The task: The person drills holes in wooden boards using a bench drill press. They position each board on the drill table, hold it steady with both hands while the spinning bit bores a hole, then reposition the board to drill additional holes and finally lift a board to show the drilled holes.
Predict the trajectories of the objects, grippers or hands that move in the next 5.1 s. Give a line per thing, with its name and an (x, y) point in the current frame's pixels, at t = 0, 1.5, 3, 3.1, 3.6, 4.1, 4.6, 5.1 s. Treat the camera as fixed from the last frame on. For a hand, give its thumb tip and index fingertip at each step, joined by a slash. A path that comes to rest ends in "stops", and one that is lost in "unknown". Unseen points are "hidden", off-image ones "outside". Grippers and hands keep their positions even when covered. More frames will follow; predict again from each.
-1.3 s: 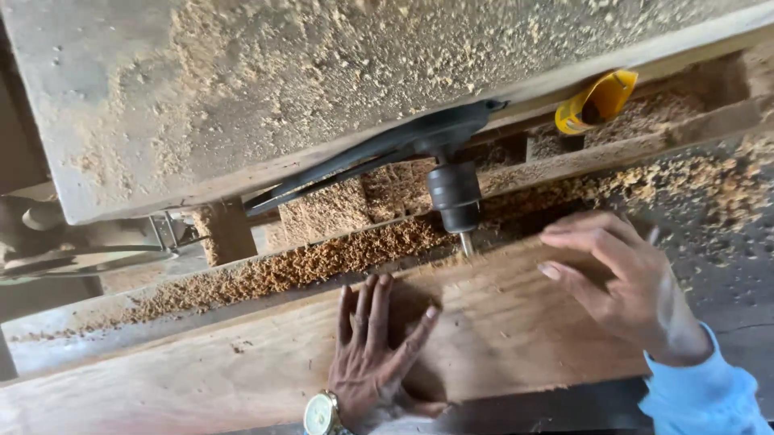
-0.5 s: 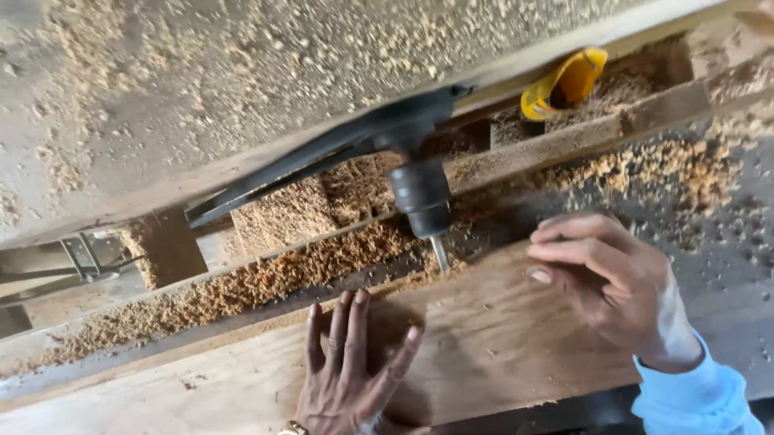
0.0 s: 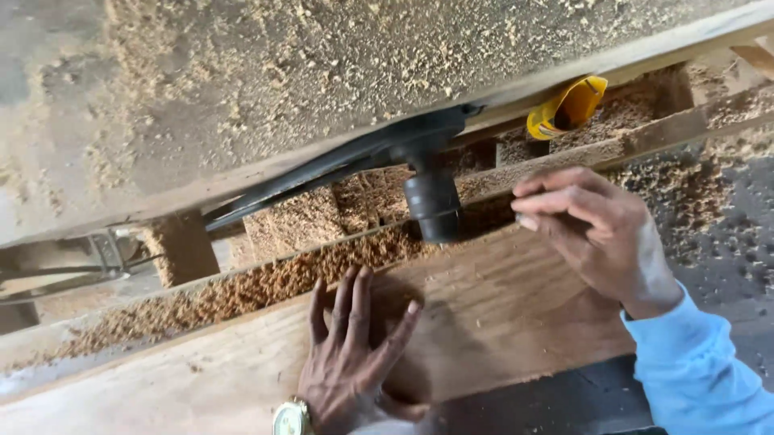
long wooden board: (314, 356) (339, 330) outside outside (311, 427) (308, 427) (351, 405) (287, 421)
left hand: (419, 415)/(414, 305) (385, 339)/(402, 299) outside/(466, 396) outside/(528, 387) (319, 369)/(300, 361) (302, 381)/(294, 377) (304, 374)/(296, 373) (312, 375)/(304, 370)
right hand: (528, 218)/(521, 205) (514, 209)/(517, 197) (568, 368)/(570, 350) (571, 375)/(573, 355) (593, 378)/(595, 356) (586, 374)/(586, 363) (597, 335)/(596, 326) (609, 336)/(573, 306)

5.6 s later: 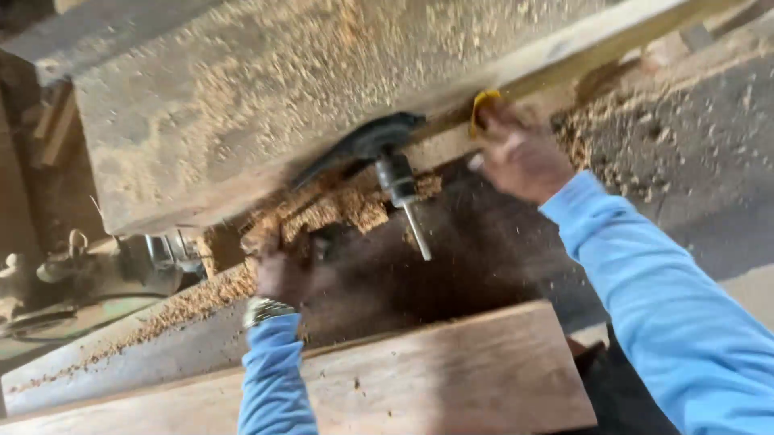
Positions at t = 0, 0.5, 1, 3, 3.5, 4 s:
long wooden board: (314, 393) (314, 393) (269, 400) (486, 308) (321, 378) (316, 387)
left hand: (318, 246)/(309, 225) outside/(327, 426) (393, 355)/(431, 323) unknown
right hand: (473, 163)/(475, 136) (588, 306)/(589, 289) (545, 294)/(548, 296) (548, 295)/(565, 277) (571, 330)/(584, 309) (564, 322)/(578, 270)

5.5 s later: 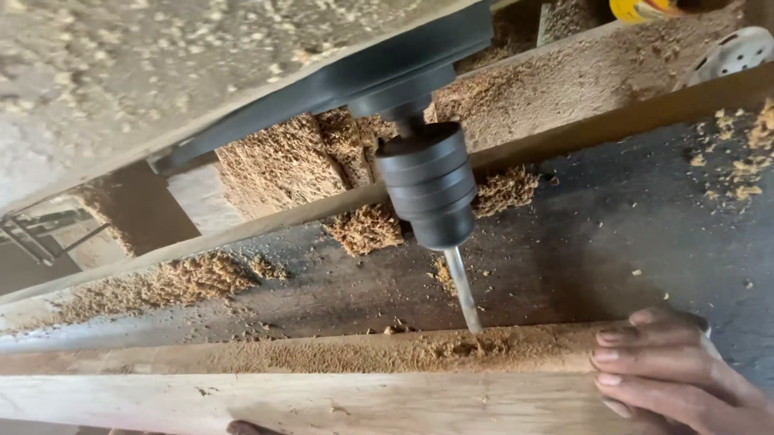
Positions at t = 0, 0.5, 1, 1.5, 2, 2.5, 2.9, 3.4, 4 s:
long wooden board: (302, 389) (331, 397) outside outside outside (290, 404) outside outside outside
right hand: (604, 399)/(607, 378) (632, 411)/(645, 385) (612, 413)/(625, 405) (600, 391)/(617, 349) (542, 346)/(579, 306) (585, 306)/(576, 255) outside outside outside

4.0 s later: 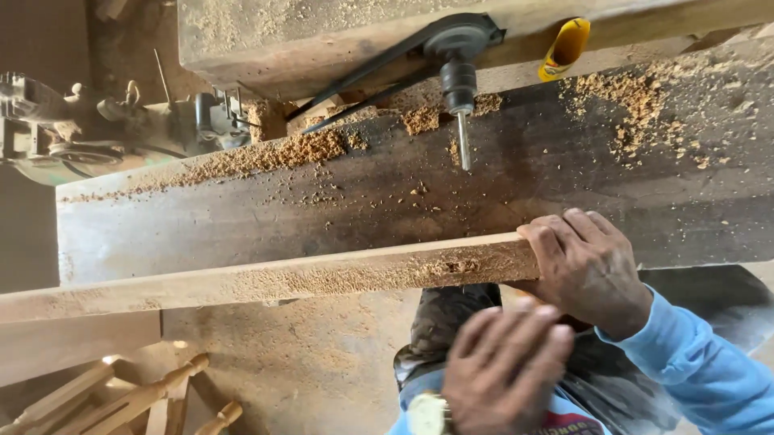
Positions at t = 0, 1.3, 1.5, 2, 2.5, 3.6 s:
long wooden board: (272, 278) (293, 279) (295, 276) (284, 283) (272, 311) (286, 288)
left hand: (547, 363)/(555, 327) (504, 296)/(509, 246) (438, 311)/(427, 259) (476, 334)/(485, 294) (503, 317)/(507, 267) (469, 317)/(461, 259)
right hand: (532, 247)/(528, 230) (518, 273)/(532, 227) stops

